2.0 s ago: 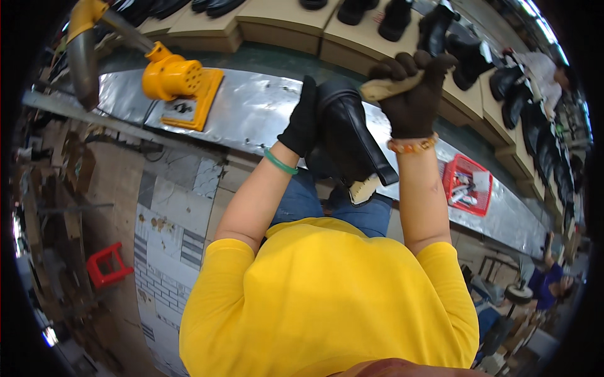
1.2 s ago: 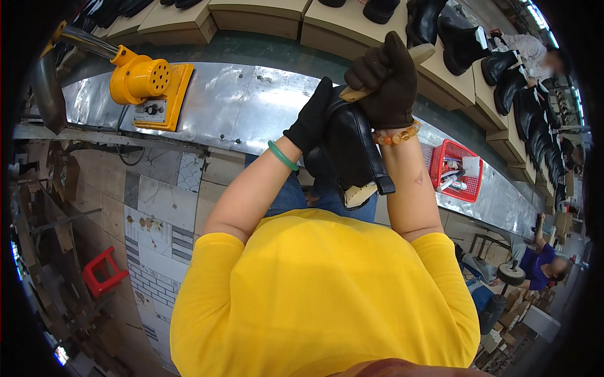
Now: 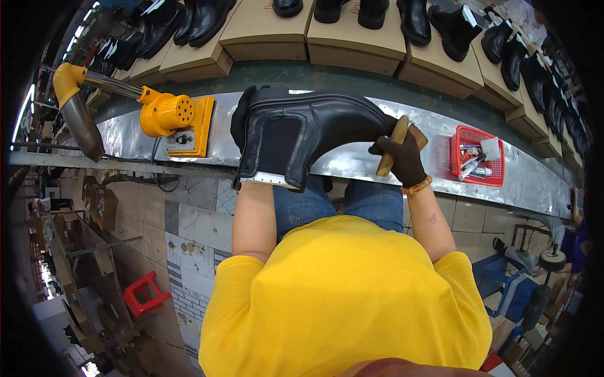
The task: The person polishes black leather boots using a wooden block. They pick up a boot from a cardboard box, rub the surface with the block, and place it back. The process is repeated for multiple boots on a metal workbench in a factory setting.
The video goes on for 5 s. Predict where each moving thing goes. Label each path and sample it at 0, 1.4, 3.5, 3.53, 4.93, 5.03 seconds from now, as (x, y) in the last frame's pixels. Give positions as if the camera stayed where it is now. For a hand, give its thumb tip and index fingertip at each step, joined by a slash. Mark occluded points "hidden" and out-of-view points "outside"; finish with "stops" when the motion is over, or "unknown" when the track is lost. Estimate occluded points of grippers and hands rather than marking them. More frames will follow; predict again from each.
wooden polishing brush: (393, 146) (447, 161) (467, 99) (456, 98) (391, 147) (391, 147)
black leather ankle boot: (307, 132) (485, 82) (496, 45) stops
black leather ankle boot: (455, 33) (455, 33) (413, 138) (402, 142) (212, 148) (206, 152)
left hand: (253, 104)/(257, 90) (380, 94)/(379, 69) (373, 152)/(377, 120) (376, 164)/(386, 130) (226, 170)/(183, 157) (216, 175)/(177, 163)
right hand: (379, 139)/(377, 124) (473, 141)/(465, 133) (455, 118)/(457, 99) (441, 122)/(442, 100) (380, 135)/(378, 135) (380, 136)/(379, 134)

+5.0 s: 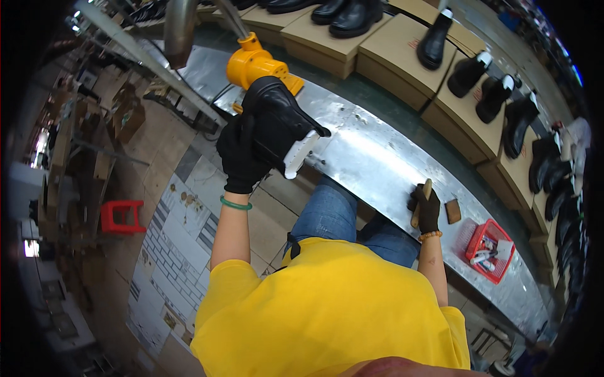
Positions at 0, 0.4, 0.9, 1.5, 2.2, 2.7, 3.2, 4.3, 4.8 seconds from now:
wooden polishing brush: (422, 203) (422, 201) (423, 202) (423, 204) (411, 223) (495, 238) (518, 205) (506, 177) (438, 190)
black leather ankle boot: (280, 123) (248, 125) (236, 135) (285, 129) (429, 139) (541, 197) (545, 177) (546, 170) (546, 170)
left hand: (273, 147)/(249, 116) (259, 143)/(241, 125) (251, 156)/(242, 139) (296, 162)/(292, 142) (415, 155)/(408, 141) (400, 201)/(408, 178) (401, 202)/(409, 181) unknown
right hand: (418, 189)/(417, 187) (418, 187)/(417, 186) (419, 189)/(418, 187) (419, 190)/(418, 188) (408, 199)/(411, 187) (522, 230)/(516, 224) (530, 201)/(534, 207) (524, 165)/(524, 170) (442, 175)/(456, 170)

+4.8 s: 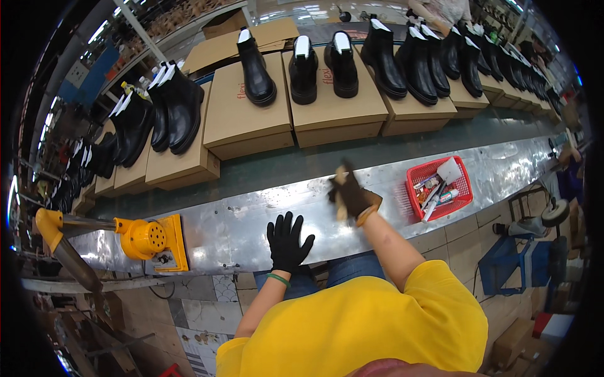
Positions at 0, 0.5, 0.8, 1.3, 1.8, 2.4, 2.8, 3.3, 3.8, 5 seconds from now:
wooden polishing brush: (341, 193) (321, 217) (321, 217) (320, 218) (320, 219) (318, 219) (317, 219) (316, 220) (315, 220) (311, 222)
right hand: (331, 181)/(342, 159) (306, 211)/(306, 200) (305, 212)/(306, 201) (305, 211)/(306, 202) (306, 212)/(307, 201) (304, 212)/(305, 201) (302, 212)/(304, 202) (301, 212)/(302, 202) (299, 213)/(301, 203) (296, 214)/(297, 202)

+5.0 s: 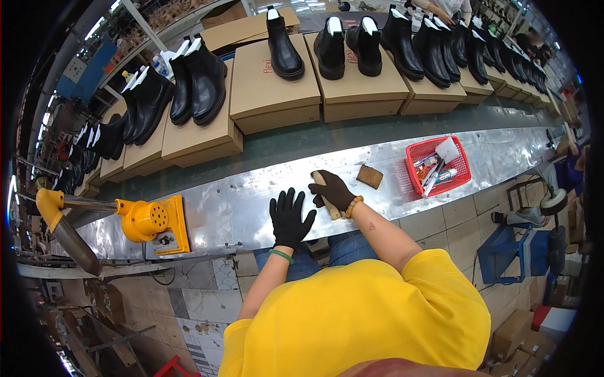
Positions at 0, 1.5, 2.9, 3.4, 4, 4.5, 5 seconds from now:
wooden polishing brush: (326, 195) (346, 173) (414, 91) (407, 97) (344, 129) (359, 207) (355, 211)
black leather ankle boot: (402, 46) (402, 46) (401, 45) (417, 37) (337, 35) (371, 99) (370, 115)
black leather ankle boot: (284, 47) (284, 47) (284, 47) (284, 47) (284, 47) (283, 48) (264, 67)
right hand: (311, 187)/(311, 177) (336, 152)/(336, 142) (415, 75)/(415, 68) (422, 73)/(414, 69) (361, 87)/(343, 77) (386, 163)/(360, 149) (374, 166)/(360, 156)

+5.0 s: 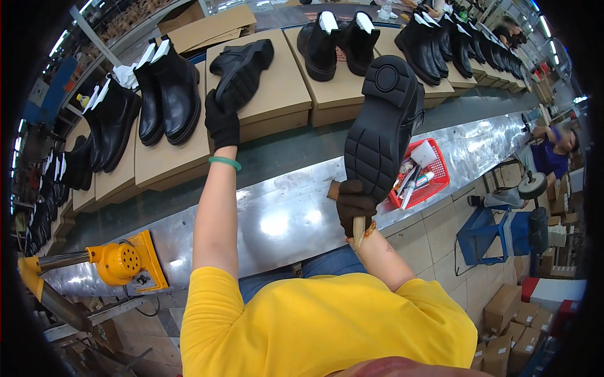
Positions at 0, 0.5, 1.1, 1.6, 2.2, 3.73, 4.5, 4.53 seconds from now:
wooden polishing brush: (359, 227) (350, 222) (328, 199) (315, 182) (299, 153) (356, 93) (365, 142) (364, 149)
black leather ankle boot: (383, 127) (368, 123) (340, 82) (320, 70) (288, 68) stops
black leather ankle boot: (240, 72) (237, 80) (223, 81) (219, 79) (214, 71) (240, 77) stops
black leather ankle boot: (318, 48) (318, 48) (318, 48) (318, 48) (318, 48) (327, 44) (364, 83) (364, 85)
left hand: (228, 93)/(214, 89) (205, 107)/(209, 102) (204, 117)/(203, 109) (195, 122)/(200, 111) (198, 112)/(182, 104) (273, 198)/(260, 181) stops
right hand: (373, 176)/(359, 168) (372, 174)/(348, 164) (347, 155)/(319, 141) (330, 145)/(314, 129) (283, 132)/(299, 117) (336, 52)/(364, 43) (388, 97)/(379, 95) (390, 104)/(379, 102)

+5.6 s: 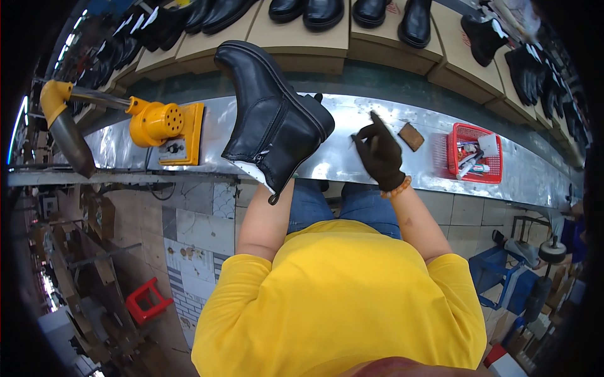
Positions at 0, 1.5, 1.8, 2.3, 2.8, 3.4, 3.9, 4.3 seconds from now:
wooden polishing brush: (372, 143) (351, 107) (359, 104) (359, 81) (389, 123) (395, 163) (397, 186) (452, 145)
black leather ankle boot: (276, 118) (303, 139) (305, 140) (319, 136) (338, 148) (374, 142) (411, 126) (497, 80)
left hand: (277, 106)/(287, 95) (300, 124)/(312, 113) (303, 120)/(319, 111) (307, 124)/(310, 116) (304, 142)/(301, 136) (324, 111)/(332, 101) (367, 90)/(369, 80) (375, 137)/(375, 116)
right hand: (352, 141)/(363, 117) (360, 69)/(350, 96) (371, 69)/(361, 89) (333, 93)/(336, 82) (366, 120)/(365, 93) (411, 144)/(394, 136) (410, 156)/(397, 148) (480, 132)/(474, 119)

